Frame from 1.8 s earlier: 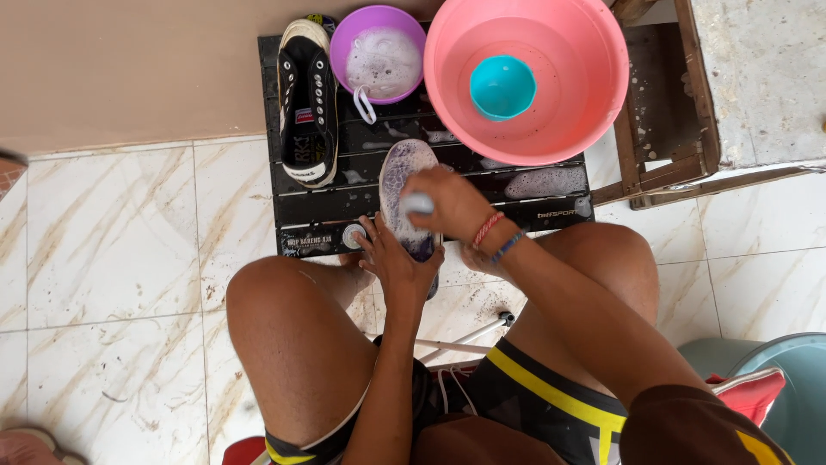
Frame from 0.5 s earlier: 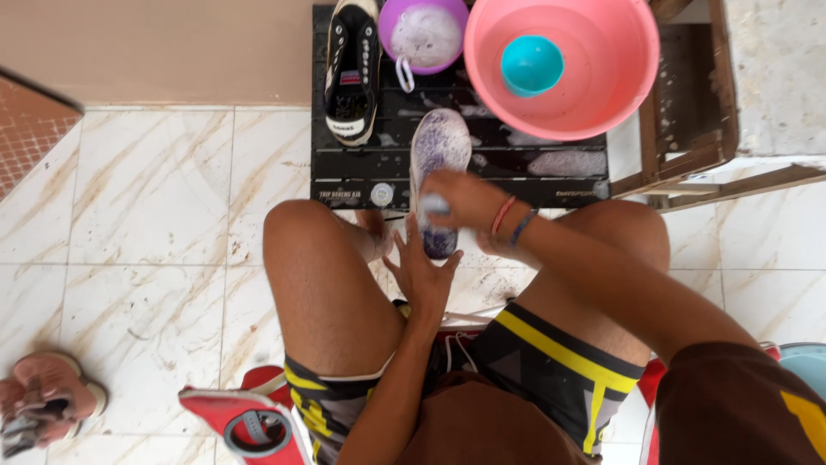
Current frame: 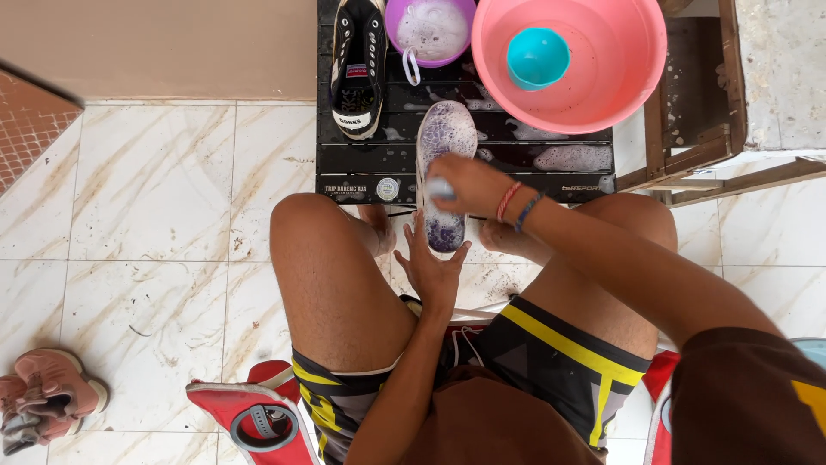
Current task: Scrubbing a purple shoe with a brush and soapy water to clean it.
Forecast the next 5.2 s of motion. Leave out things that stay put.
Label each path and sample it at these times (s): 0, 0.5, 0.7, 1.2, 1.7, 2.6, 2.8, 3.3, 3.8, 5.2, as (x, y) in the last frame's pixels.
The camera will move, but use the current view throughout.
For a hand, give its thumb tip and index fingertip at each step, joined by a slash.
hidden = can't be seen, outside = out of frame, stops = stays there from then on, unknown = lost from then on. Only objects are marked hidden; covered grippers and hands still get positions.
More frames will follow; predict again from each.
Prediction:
pale blue scrub brush: (441, 189) (447, 184) (455, 180) (457, 199) (454, 213) (441, 216) (441, 233) (437, 203) (435, 214) (439, 206)
right hand: (433, 197)/(431, 181) (440, 194)/(440, 178) (447, 191)/(449, 174) (450, 211)/(448, 193) (451, 225)/(447, 207) (439, 224)/(433, 204) (440, 242)/(433, 224) (433, 215)/(433, 196) (430, 226)/(428, 209) (436, 218)/(430, 200)

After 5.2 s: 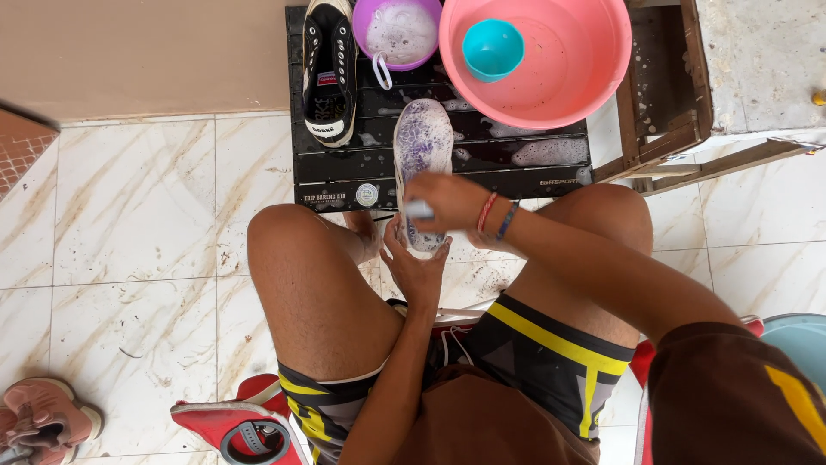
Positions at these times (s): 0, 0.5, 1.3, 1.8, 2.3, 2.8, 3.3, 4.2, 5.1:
pale blue scrub brush: (417, 209) (413, 220) (429, 148) (431, 141) (413, 175) (412, 196) (421, 230) (409, 121) (412, 191)
right hand: (414, 221)/(407, 204) (410, 233)/(400, 216) (422, 159)/(423, 137) (421, 152)/(423, 129) (407, 187)/(406, 167) (411, 211)/(403, 188) (421, 241)/(407, 224) (403, 134)/(405, 110) (412, 205)/(399, 181)

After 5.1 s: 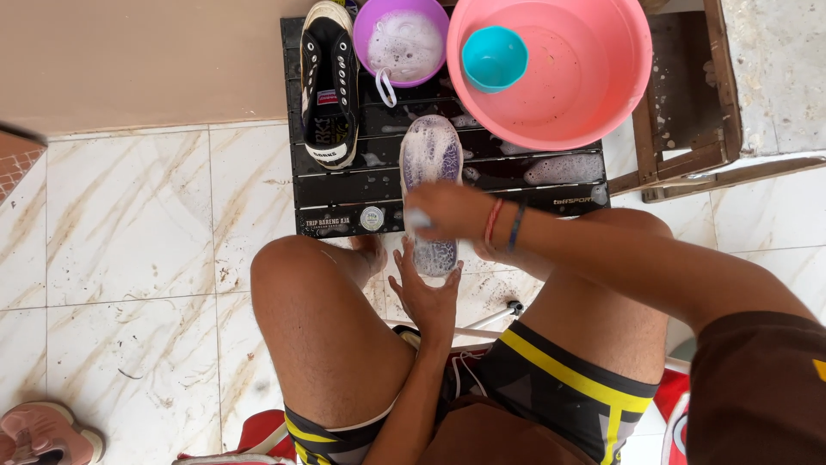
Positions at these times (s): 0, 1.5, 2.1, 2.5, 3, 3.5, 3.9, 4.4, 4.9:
pale blue scrub brush: (417, 217) (425, 196) (429, 178) (428, 170) (423, 191) (426, 198) (437, 154) (436, 167) (429, 185)
right hand: (417, 231)/(403, 206) (422, 209)/(420, 187) (420, 191)/(423, 165) (421, 182)/(422, 159) (419, 208)/(417, 183) (420, 212)/(419, 190) (426, 164)/(432, 141) (427, 176)/(432, 153) (420, 197)/(421, 177)

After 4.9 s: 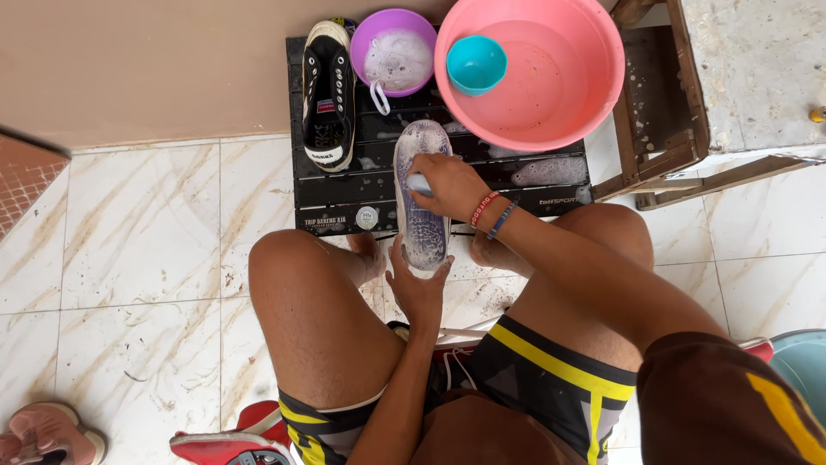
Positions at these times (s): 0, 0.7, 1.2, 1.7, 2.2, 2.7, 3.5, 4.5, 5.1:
black sneaker with soapy purple sole: (422, 199) (423, 198) (417, 195) (401, 189) (404, 189) (406, 192) (411, 187) (432, 189) (427, 189)
pale blue scrub brush: (419, 183) (417, 250) (444, 149) (406, 239) (403, 226) (405, 207) (414, 170) (449, 134) (432, 147)
left hand: (453, 254)/(400, 232) (447, 260)/(399, 235) (445, 245)/(402, 235) (405, 250)/(404, 239) (412, 252)/(398, 243) (413, 249)/(403, 240) (428, 221)/(391, 213) (445, 209)/(394, 153) (458, 159)/(424, 112)
right hand: (412, 195)/(413, 176) (412, 262)/(407, 245) (429, 153)/(431, 138) (399, 254)/(396, 233) (400, 241)/(394, 224) (399, 223)/(392, 206) (396, 167)/(398, 168) (439, 114)/(459, 129) (440, 112)/(450, 145)

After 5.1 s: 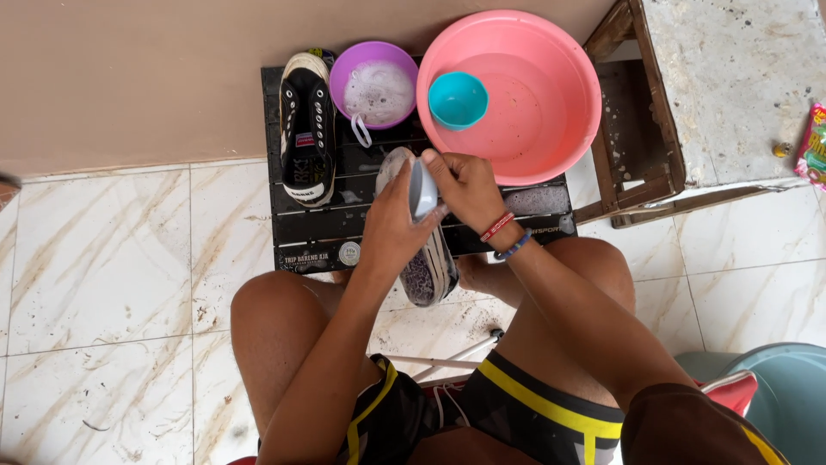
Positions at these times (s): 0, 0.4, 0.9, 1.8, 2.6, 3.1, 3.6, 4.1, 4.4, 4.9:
black sneaker with soapy purple sole: (417, 230) (415, 229) (410, 227) (411, 211) (406, 199) (415, 192) (411, 190) stops
pale blue scrub brush: (421, 189) (397, 181) (400, 189) (417, 198) (403, 178) (442, 190) (436, 193) (424, 175) (453, 191) (426, 185)
left hand: (449, 203)/(412, 153) (409, 171)/(386, 125) (420, 200)/(403, 155) (432, 203)/(413, 183) (417, 187)/(389, 162) (454, 199)/(444, 168) (448, 208)/(434, 172) (431, 193)/(430, 157) (453, 209)/(469, 179) (431, 199)/(440, 174)
right hand: (429, 153)/(439, 185) (420, 287)/(429, 255) (420, 233)/(433, 227) (441, 164)/(445, 180) (475, 223)/(454, 190) (464, 216)/(484, 194) (469, 186)/(488, 190) (475, 187)/(477, 184) (477, 193)/(483, 182) (480, 194)/(479, 186)

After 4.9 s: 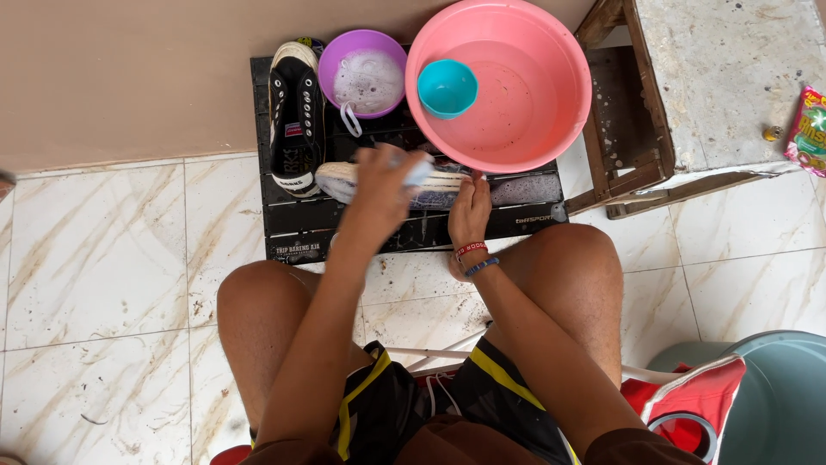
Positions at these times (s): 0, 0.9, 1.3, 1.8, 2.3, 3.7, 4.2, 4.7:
black sneaker with soapy purple sole: (396, 183) (395, 185) (399, 199) (389, 215) stops
pale blue scrub brush: (413, 172) (399, 161) (387, 185) (355, 183) (364, 189) (340, 203) (351, 198) (347, 189)
left hand: (419, 186)/(427, 161) (408, 176)/(403, 138) (404, 194)/(386, 161) (370, 180)/(345, 155) (376, 192)/(344, 171) (351, 203)/(329, 183) (365, 201)/(343, 178) (361, 192)/(341, 168)
right hand: (470, 183)/(469, 175) (471, 181)/(468, 176) (441, 209)/(478, 182) (423, 226)/(443, 176) (415, 206)/(420, 166) (417, 201)/(416, 181) stops

